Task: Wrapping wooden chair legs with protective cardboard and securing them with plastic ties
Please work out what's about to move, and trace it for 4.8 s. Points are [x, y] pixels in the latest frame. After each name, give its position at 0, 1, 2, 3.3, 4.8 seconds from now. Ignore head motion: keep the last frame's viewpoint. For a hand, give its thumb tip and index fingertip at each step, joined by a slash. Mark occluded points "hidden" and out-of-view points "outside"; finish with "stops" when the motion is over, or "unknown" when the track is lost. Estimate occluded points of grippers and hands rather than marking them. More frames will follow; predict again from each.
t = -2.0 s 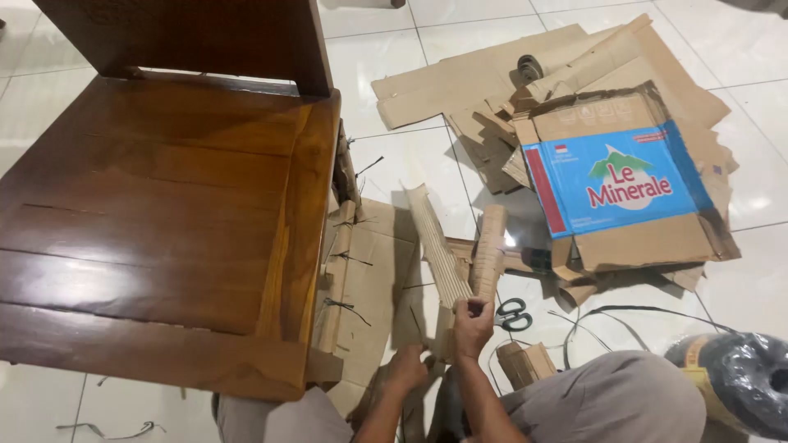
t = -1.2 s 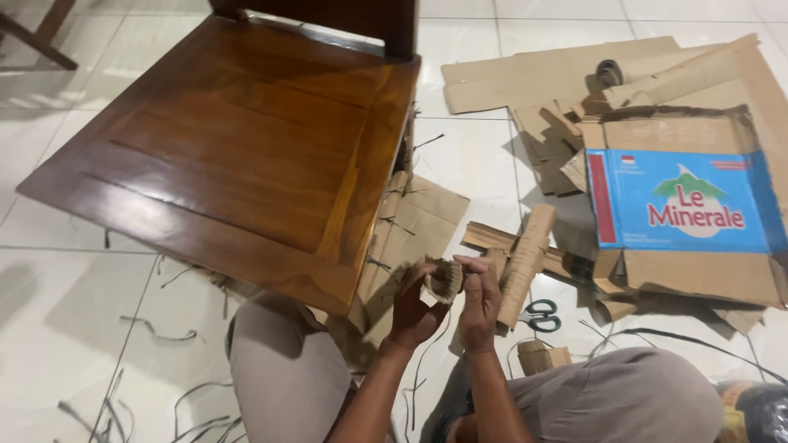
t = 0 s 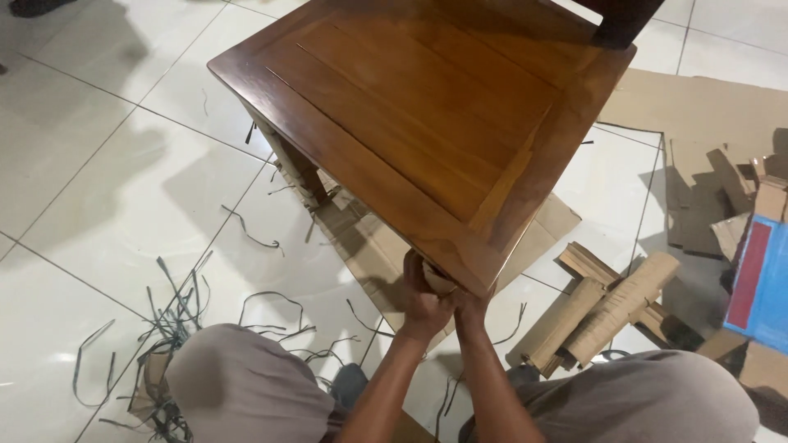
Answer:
curled corrugated cardboard piece: [440, 279] [426, 272] [409, 268] hidden [409, 261]
left hand: [473, 278]/[437, 251] [456, 289]/[448, 253] [417, 284]/[397, 232] [291, 338]/[279, 322] [283, 315]/[282, 311]
right hand: [475, 267]/[471, 261] [427, 287]/[440, 263] [399, 292]/[447, 264] [347, 363]/[356, 360] [345, 338]/[350, 340]

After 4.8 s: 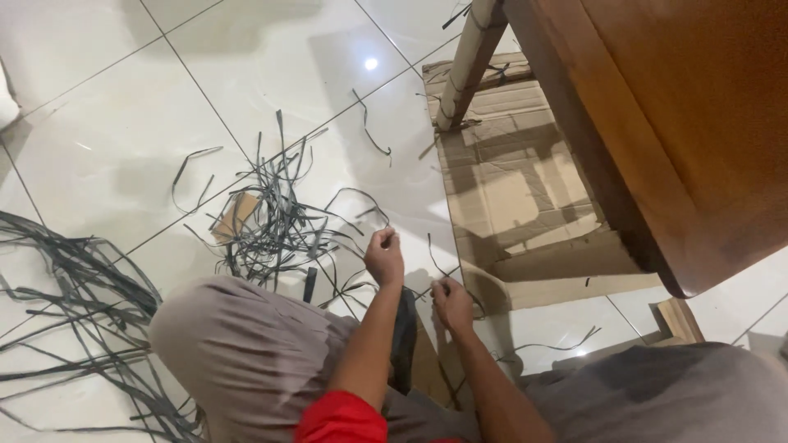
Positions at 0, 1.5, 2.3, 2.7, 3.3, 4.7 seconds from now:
curled corrugated cardboard piece: [603, 246] [603, 246] [611, 262] stops
black plastic tie: [389, 226] [561, 294] [592, 225] [588, 225] [573, 231] [584, 268]
left hand: [393, 237]/[393, 233] [542, 225]/[535, 211] [601, 280]/[608, 245] [603, 287]/[599, 240] [579, 238]/[591, 224] [585, 274]/[584, 275]
right hand: [435, 286]/[434, 290] [571, 310]/[571, 315] [611, 279]/[621, 285] [584, 277]/[601, 260] [595, 280]/[602, 254] [589, 267]/[616, 271]

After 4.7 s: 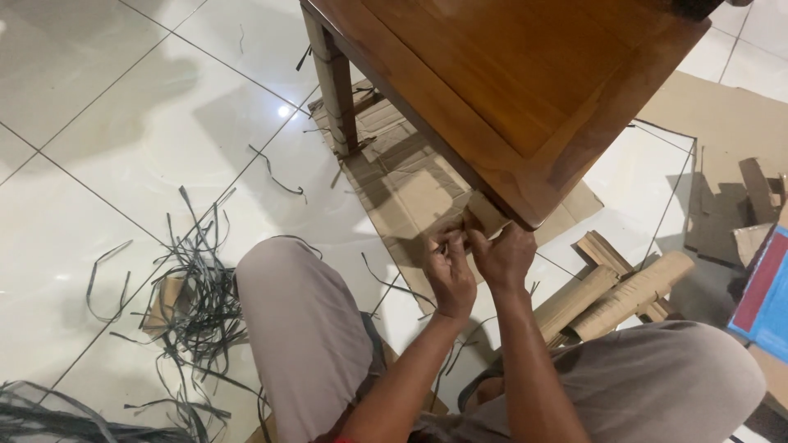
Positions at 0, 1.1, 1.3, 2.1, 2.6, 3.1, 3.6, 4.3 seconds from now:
black plastic tie: [465, 230] [477, 239] stops
left hand: [459, 234]/[463, 236] [463, 234]/[465, 235] [467, 232]/[465, 233] [478, 244]/[476, 245] [469, 249]/[470, 246] [477, 256]/[470, 254] [471, 243]/[469, 243] [473, 236]/[468, 243]
right hand: [474, 228]/[495, 223] [496, 240]/[493, 243] [492, 244]/[489, 247] [467, 261]/[464, 270] [479, 235]/[479, 244] [482, 233]/[478, 242] [483, 244]/[479, 241] [486, 257]/[479, 242]

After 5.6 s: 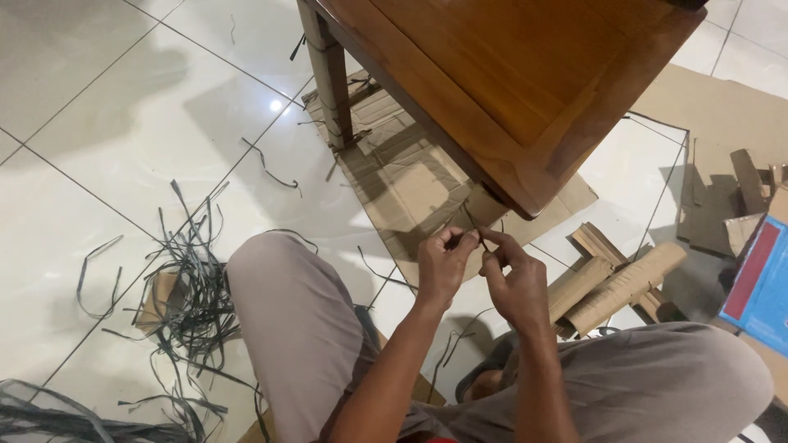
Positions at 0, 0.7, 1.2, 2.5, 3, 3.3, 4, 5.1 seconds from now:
left hand: [480, 234]/[477, 245] [476, 234]/[475, 239] [483, 232]/[468, 238] [479, 230]/[478, 229] [477, 234]/[473, 230] [478, 232]/[476, 239] [467, 220]/[466, 227] [463, 220]/[471, 232]
right hand: [491, 259]/[483, 235] [482, 244]/[483, 237] [484, 244]/[481, 244] [482, 238]/[482, 234] [490, 235]/[490, 236] [490, 236]/[489, 234] [502, 226]/[500, 227] [521, 224]/[520, 233]

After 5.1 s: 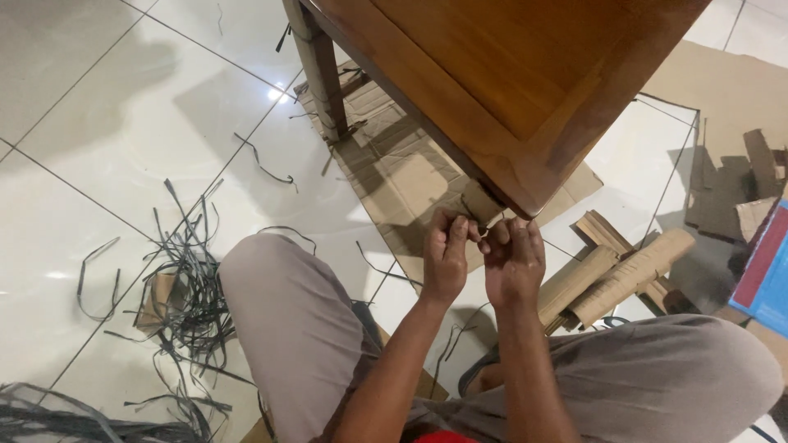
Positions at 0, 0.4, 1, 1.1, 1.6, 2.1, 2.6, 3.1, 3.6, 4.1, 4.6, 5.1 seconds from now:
left hand: [461, 217]/[469, 230] [459, 211]/[463, 225] [476, 227]/[461, 228] [489, 224]/[460, 217] [462, 216]/[464, 232] [491, 222]/[476, 220] [480, 219]/[473, 226] [485, 229]/[478, 224] [497, 221]/[480, 214] [477, 219]/[474, 222] [481, 232]/[468, 231] [479, 214]/[471, 221]

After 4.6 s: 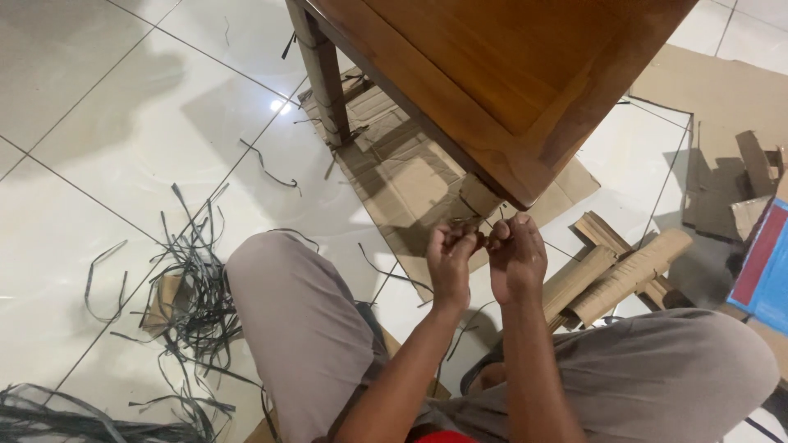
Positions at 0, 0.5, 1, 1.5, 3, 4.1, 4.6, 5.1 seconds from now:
left hand: [478, 232]/[465, 232] [475, 215]/[468, 222] [474, 222]/[470, 226] [470, 223]/[466, 227] [451, 217]/[467, 221] [473, 221]/[469, 218] [471, 223]/[469, 221] [481, 223]/[476, 230]
right hand: [521, 222]/[518, 228] [521, 220]/[517, 228] [520, 217]/[517, 228] [525, 210]/[523, 213] [481, 225]/[480, 221] [488, 225]/[493, 225] [483, 227]/[480, 224] [483, 226]/[482, 224]

